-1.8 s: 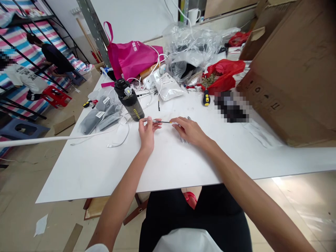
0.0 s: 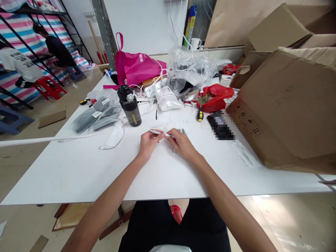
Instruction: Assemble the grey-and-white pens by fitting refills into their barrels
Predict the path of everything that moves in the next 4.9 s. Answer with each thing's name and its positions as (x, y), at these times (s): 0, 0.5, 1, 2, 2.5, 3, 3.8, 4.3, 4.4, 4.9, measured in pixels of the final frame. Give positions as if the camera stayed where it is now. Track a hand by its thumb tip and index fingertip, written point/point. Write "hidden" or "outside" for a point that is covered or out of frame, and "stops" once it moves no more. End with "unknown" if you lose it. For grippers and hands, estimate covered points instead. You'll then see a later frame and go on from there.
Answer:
grey-and-white pen: (162, 134) (160, 134) (161, 134) (165, 134) (167, 133) (174, 130) (214, 131) (202, 125) (193, 122) (151, 131)
left hand: (165, 134)/(163, 132) (166, 133)/(163, 133) (164, 133)/(163, 131) (158, 127)/(159, 128) (159, 128)/(159, 127) (168, 135)/(165, 134) (158, 127)/(158, 130) (160, 127)/(160, 131) (162, 129)/(163, 135) (154, 125)/(156, 128)
right hand: (167, 137)/(166, 138) (166, 137)/(165, 138) (165, 137)/(165, 138) (167, 134)/(167, 138) (175, 125)/(174, 136) (180, 123)/(179, 127) (237, 116)/(221, 132) (221, 111)/(209, 124) (212, 112)/(199, 121) (158, 147)/(157, 136)

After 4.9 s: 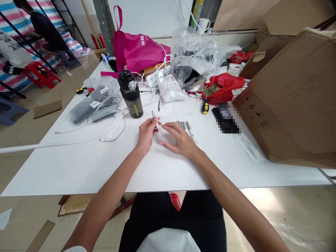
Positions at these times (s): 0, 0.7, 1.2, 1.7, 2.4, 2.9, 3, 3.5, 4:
grey-and-white pen: (156, 123) (154, 137) (154, 143) stops
grey-and-white pen: (179, 130) (178, 125) (192, 116) (206, 107) (169, 123) (170, 125) (168, 125) (160, 124) (161, 128)
left hand: (159, 117)/(159, 119) (158, 129)/(156, 124) (160, 122)/(159, 121) (167, 122)/(166, 124) (166, 121)/(168, 115) (169, 123)/(165, 120) (169, 124)/(165, 119) (160, 116)/(159, 120) (162, 118)/(164, 120)
right hand: (163, 140)/(161, 128) (177, 126)/(181, 131) unknown

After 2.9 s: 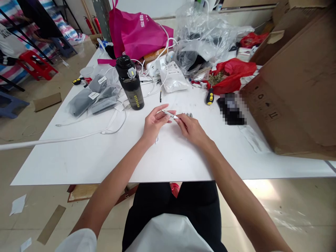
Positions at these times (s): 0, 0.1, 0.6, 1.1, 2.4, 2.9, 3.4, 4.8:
grey-and-white pen: (172, 116) (170, 117) (162, 116) (163, 119) (159, 120) (159, 118) (161, 114) (155, 109)
left hand: (171, 114)/(167, 111) (171, 115)/(167, 110) (161, 107)/(160, 111) (163, 109)/(166, 111) (162, 106)/(165, 113) (162, 108)/(160, 112) (164, 108)/(163, 108) (150, 102)/(152, 105)
right hand: (176, 121)/(173, 122) (175, 121)/(173, 122) (194, 111)/(195, 106) (224, 118)/(232, 113) (222, 118)/(224, 120) (200, 110)/(201, 113) (170, 120)/(169, 123) (175, 118)/(173, 119)

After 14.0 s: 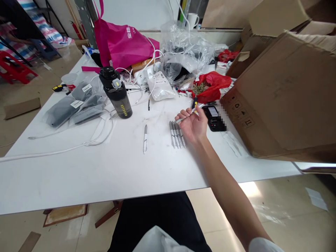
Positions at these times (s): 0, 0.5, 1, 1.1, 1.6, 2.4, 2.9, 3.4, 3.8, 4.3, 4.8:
grey-and-white pen: (187, 116) (154, 136) (147, 137) (148, 136) (149, 138) (145, 141) stops
grey-and-white pen: (172, 134) (172, 134) (172, 134) (172, 134) (172, 134) (172, 134) (172, 134) (172, 134) (168, 134) (176, 117) (164, 128)
right hand: (200, 100)/(193, 115) (149, 146)/(147, 134) (146, 156)/(143, 136) (146, 155)/(143, 136) (149, 149)/(145, 133) (148, 151)/(143, 139) (149, 148)/(143, 135) (164, 133)/(170, 133) (167, 134)/(173, 135) (173, 119)/(173, 121) (161, 128)/(161, 129)

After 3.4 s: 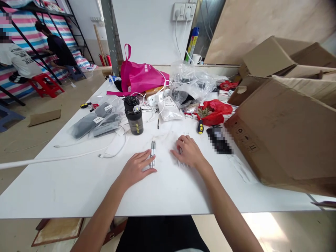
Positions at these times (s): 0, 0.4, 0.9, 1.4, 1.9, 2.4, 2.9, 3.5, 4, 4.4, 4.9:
grey-and-white pen: (178, 154) (178, 152) (186, 140) (176, 148) (161, 149) (164, 148) (167, 149) (165, 147) (164, 146) (163, 145) (158, 144)
left hand: (156, 170)/(156, 157) (156, 170)/(156, 155) (155, 165)/(158, 154) (166, 138)/(167, 131) (163, 140)/(163, 139) (163, 142)/(162, 136) (161, 140)/(157, 142) (161, 140)/(159, 142) (162, 141)/(159, 143) (162, 141)/(157, 143) (155, 135)/(152, 141)
right hand: (172, 151)/(178, 151) (175, 152)/(180, 154) (182, 140)/(182, 141) (171, 147)/(170, 147) (165, 151)/(165, 151) (167, 149)/(167, 151) (167, 149)/(167, 150) (167, 148)/(168, 147) (167, 148)/(169, 148) (167, 148)/(164, 147) (168, 148)/(164, 145)

